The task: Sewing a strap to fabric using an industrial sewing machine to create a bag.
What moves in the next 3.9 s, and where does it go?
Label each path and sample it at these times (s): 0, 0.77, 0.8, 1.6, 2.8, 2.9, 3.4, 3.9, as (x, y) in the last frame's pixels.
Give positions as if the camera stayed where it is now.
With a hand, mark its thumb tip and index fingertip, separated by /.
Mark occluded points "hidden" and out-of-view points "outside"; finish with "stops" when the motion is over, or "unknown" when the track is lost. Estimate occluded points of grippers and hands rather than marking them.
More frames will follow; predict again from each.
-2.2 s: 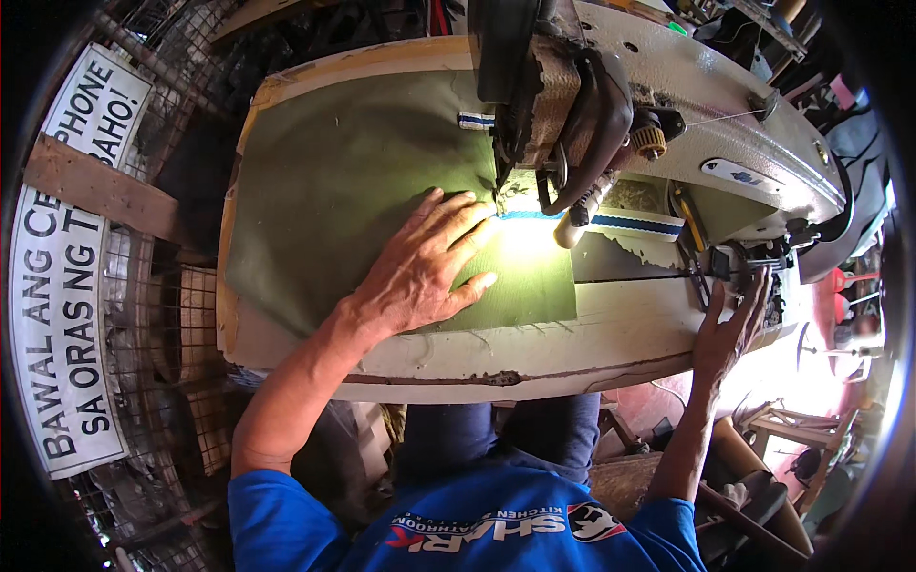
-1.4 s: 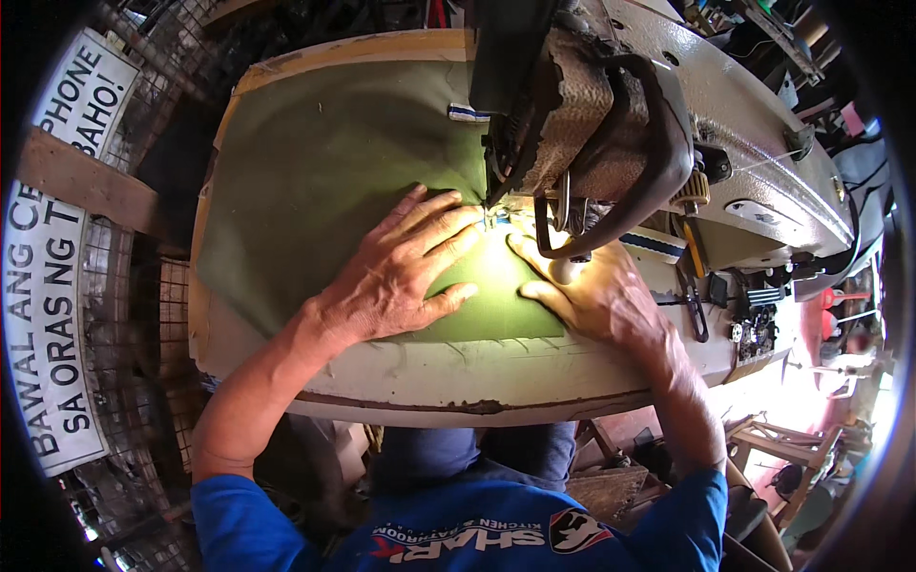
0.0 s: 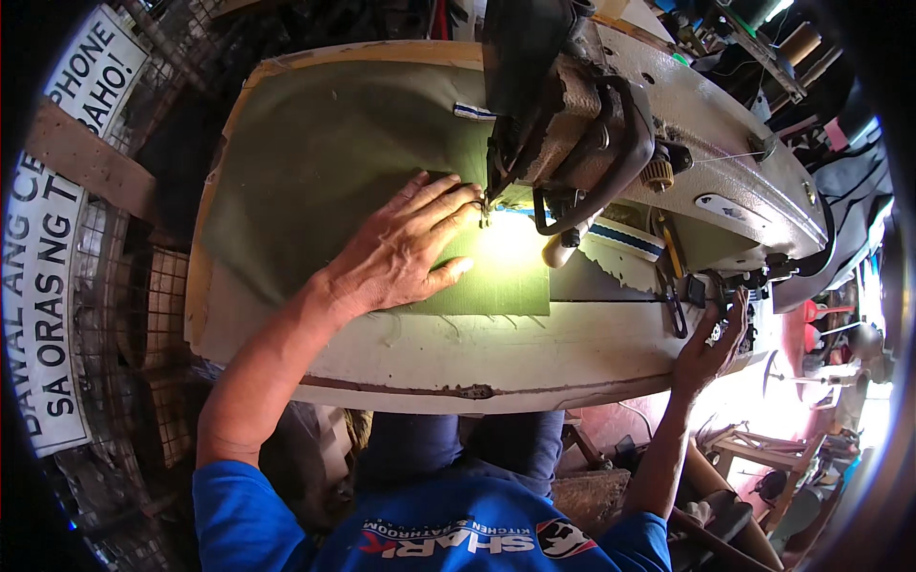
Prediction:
green fabric bag panel with striped strap: (369, 193) (369, 194) (366, 194) (369, 195) (314, 284) (325, 306) (337, 311) (349, 313)
black thread snips: (671, 302) (671, 302) (671, 302) (671, 302) (671, 302) (671, 302) (671, 297) (518, 316)
left hand: (466, 260)/(473, 205) (461, 266)/(477, 211) (461, 267)/(477, 211) (459, 230)/(481, 189) (328, 179)/(304, 166) (327, 212)/(295, 209) (393, 235)/(394, 209) (411, 226)/(398, 222)
right hand: (716, 310)/(740, 293) (711, 311)/(723, 296) (712, 312)/(727, 295) (822, 206)/(822, 185) (816, 205)/(818, 183) (817, 232)/(822, 216) (676, 311)/(684, 287) (536, 328)/(539, 299)

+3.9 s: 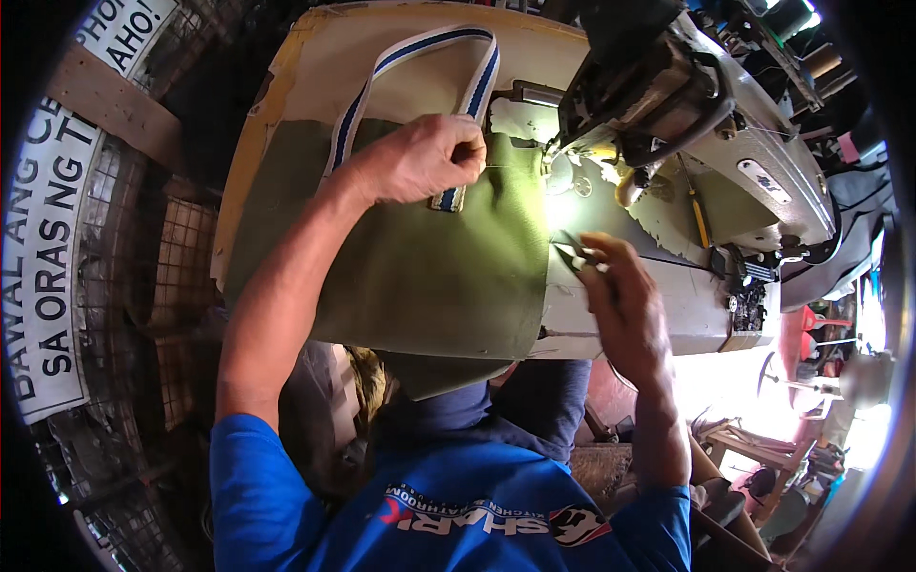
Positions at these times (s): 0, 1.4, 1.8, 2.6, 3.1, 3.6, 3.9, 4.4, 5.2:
green fabric bag panel with striped strap: (401, 250) (387, 252) (399, 259) (378, 257) (366, 258) (374, 259) (378, 256) (376, 257) (384, 253)
black thread snips: (578, 257) (497, 229) (509, 232) (460, 215) (380, 189) stops
left hand: (474, 169)/(460, 164) (493, 137)/(489, 136) (427, 204)/(432, 185) (330, 115)/(336, 114) (322, 120)/(328, 120) (308, 140)/(314, 144) (342, 207)/(337, 188) (333, 222)/(331, 214) (347, 200)/(349, 195)
right hand: (591, 273)/(593, 246) (486, 241)/(501, 219) (494, 242)/(511, 223) (447, 229)/(463, 201) (379, 201)/(391, 186) stops

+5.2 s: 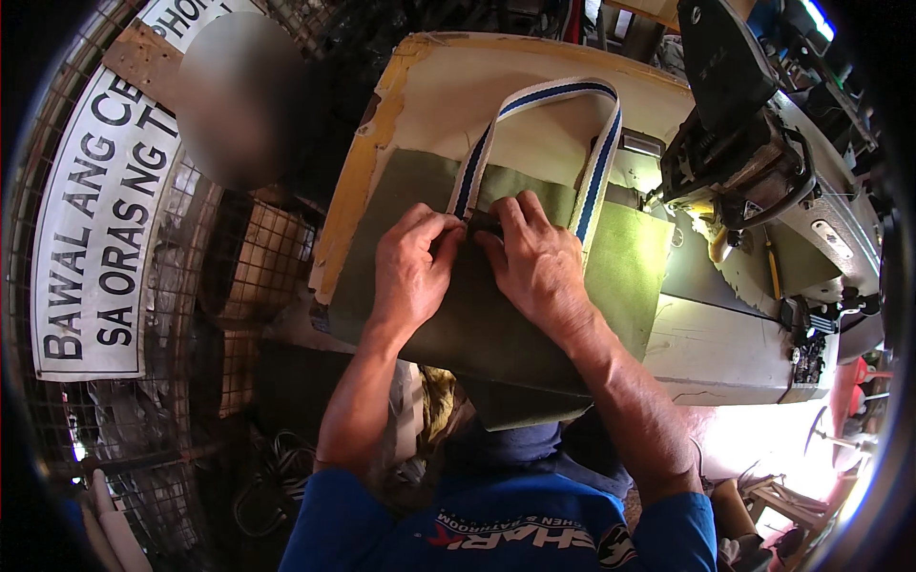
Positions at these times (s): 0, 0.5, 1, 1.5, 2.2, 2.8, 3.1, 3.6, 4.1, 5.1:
green fabric bag panel with striped strap: (490, 286) (500, 287) (462, 290) (461, 283) (438, 288) (431, 292) (430, 302) (425, 342) (456, 306) (497, 313)
black thread snips: (485, 222) (666, 337) (521, 310) (610, 302) (514, 290) (503, 283) (528, 310) (646, 500) (520, 370) (563, 379)
left hand: (458, 231)/(460, 226) (390, 215)/(385, 198) (495, 205)/(499, 232) (463, 227)/(458, 191) (425, 268)/(410, 219) (414, 280)/(410, 230) (419, 290)/(410, 238) (226, 261)/(278, 189) (322, 225)/(307, 191) (503, 246)/(515, 240)
right hand: (487, 239)/(505, 218) (629, 326)/(671, 297) (516, 321)/(524, 269) (570, 303)/(575, 269) (490, 292)/(500, 273) (480, 288)/(500, 269) (509, 299)/(513, 286) (559, 423)/(604, 345) (517, 369)/(535, 316) (568, 387)/(569, 338)

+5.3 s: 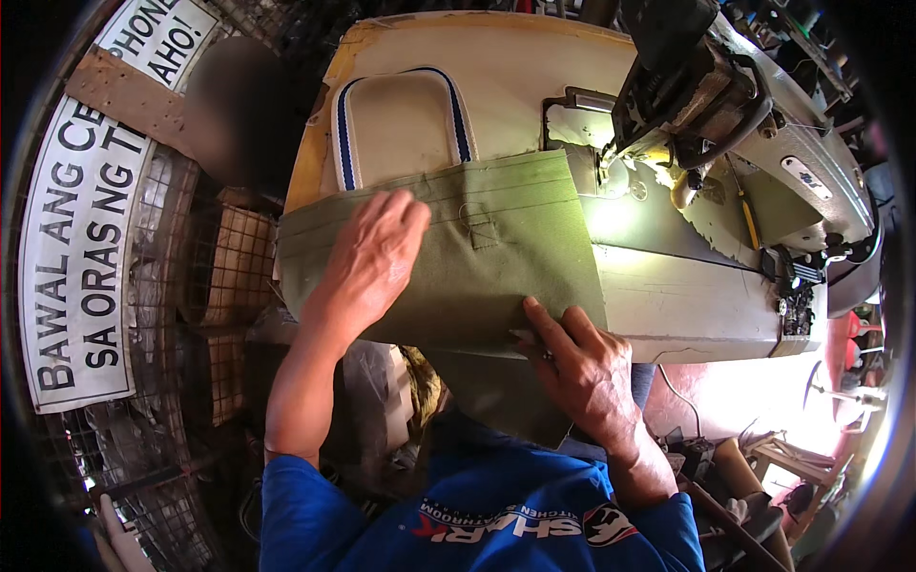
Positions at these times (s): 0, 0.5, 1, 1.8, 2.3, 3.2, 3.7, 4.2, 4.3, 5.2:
green fabric bag panel with striped strap: (458, 279) (459, 279) (457, 282) (453, 285) (450, 286) (448, 288) (449, 288) (455, 296) stops
black thread snips: (530, 340) (531, 343) (509, 233) (490, 241) (475, 238) (735, 283) stops
left hand: (413, 229)/(420, 224) (465, 214)/(458, 211) (449, 232)/(448, 226) (448, 228)/(458, 213) (446, 225)/(448, 217) (323, 241)/(323, 193) (344, 227)/(348, 195) (342, 227)/(351, 208) (342, 228)/(352, 210) (344, 225)/(354, 203)
right hand: (542, 355)/(535, 302) (535, 353)/(536, 302) (506, 248)/(526, 221) (499, 259)/(514, 232) (486, 247)/(500, 237) (564, 226)/(552, 180) (514, 200)/(489, 164) (516, 201)/(492, 186) stops

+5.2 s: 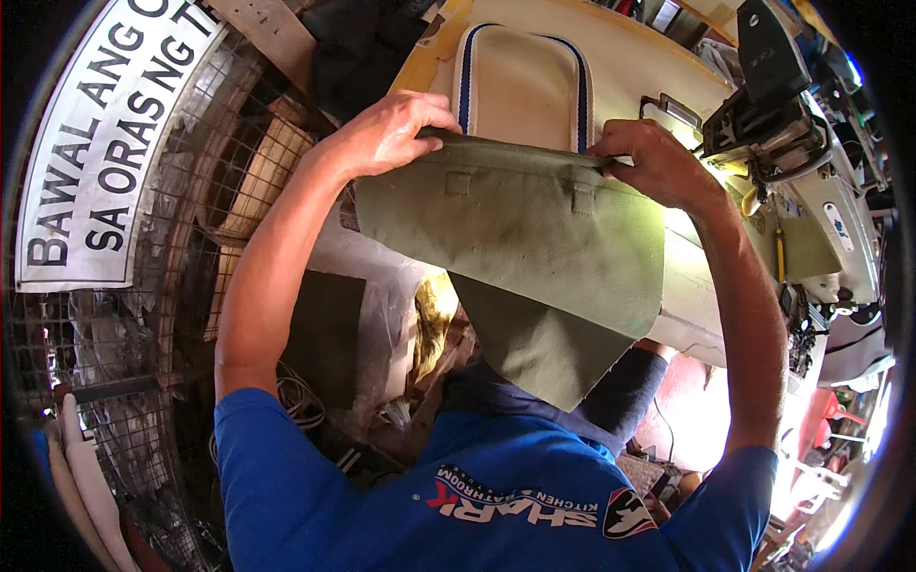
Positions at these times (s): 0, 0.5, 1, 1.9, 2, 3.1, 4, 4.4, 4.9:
green fabric bag panel with striped strap: (522, 243) (525, 245) (522, 242) (521, 236) (523, 237) (563, 253) (555, 253) (549, 258) (533, 255)
left hand: (437, 145)/(453, 128) (434, 147)/(447, 143) (467, 198)/(460, 151) (504, 210)/(507, 155) (498, 207)/(501, 152) (598, 184)/(602, 162) (605, 172)/(623, 164) (616, 204)/(620, 191) (613, 212)/(619, 182)
right hand: (610, 177)/(593, 158) (616, 182)/(590, 167) (608, 212)/(602, 185) (529, 234)/(549, 159) (530, 233)/(552, 159) (659, 189)/(646, 168) (659, 173)/(648, 162) (647, 216)/(643, 189) (680, 241)/(672, 201)

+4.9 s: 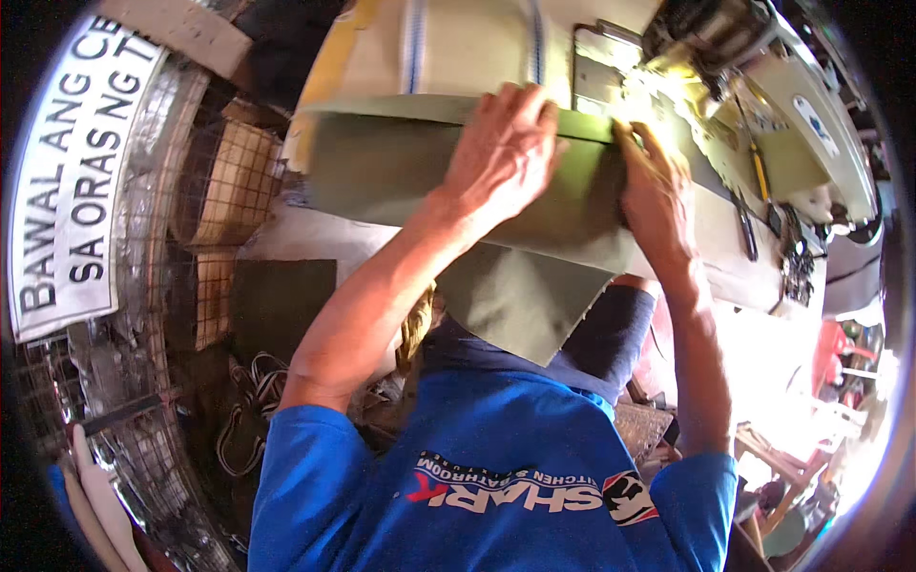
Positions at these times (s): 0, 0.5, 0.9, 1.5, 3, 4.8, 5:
green fabric bag panel with striped strap: (479, 200) (472, 199) (470, 199) (470, 199) (486, 198) (299, 68) outside
left hand: (556, 142)/(556, 109) (352, 87)/(373, 57) (359, 81)/(374, 63) (361, 85)/(372, 72) (464, 144)/(476, 87) unknown
right hand: (641, 165)/(624, 123) (521, 118)/(502, 64) (472, 76)/(443, 60) (466, 78)/(430, 72) (500, 163)/(516, 95) outside unknown

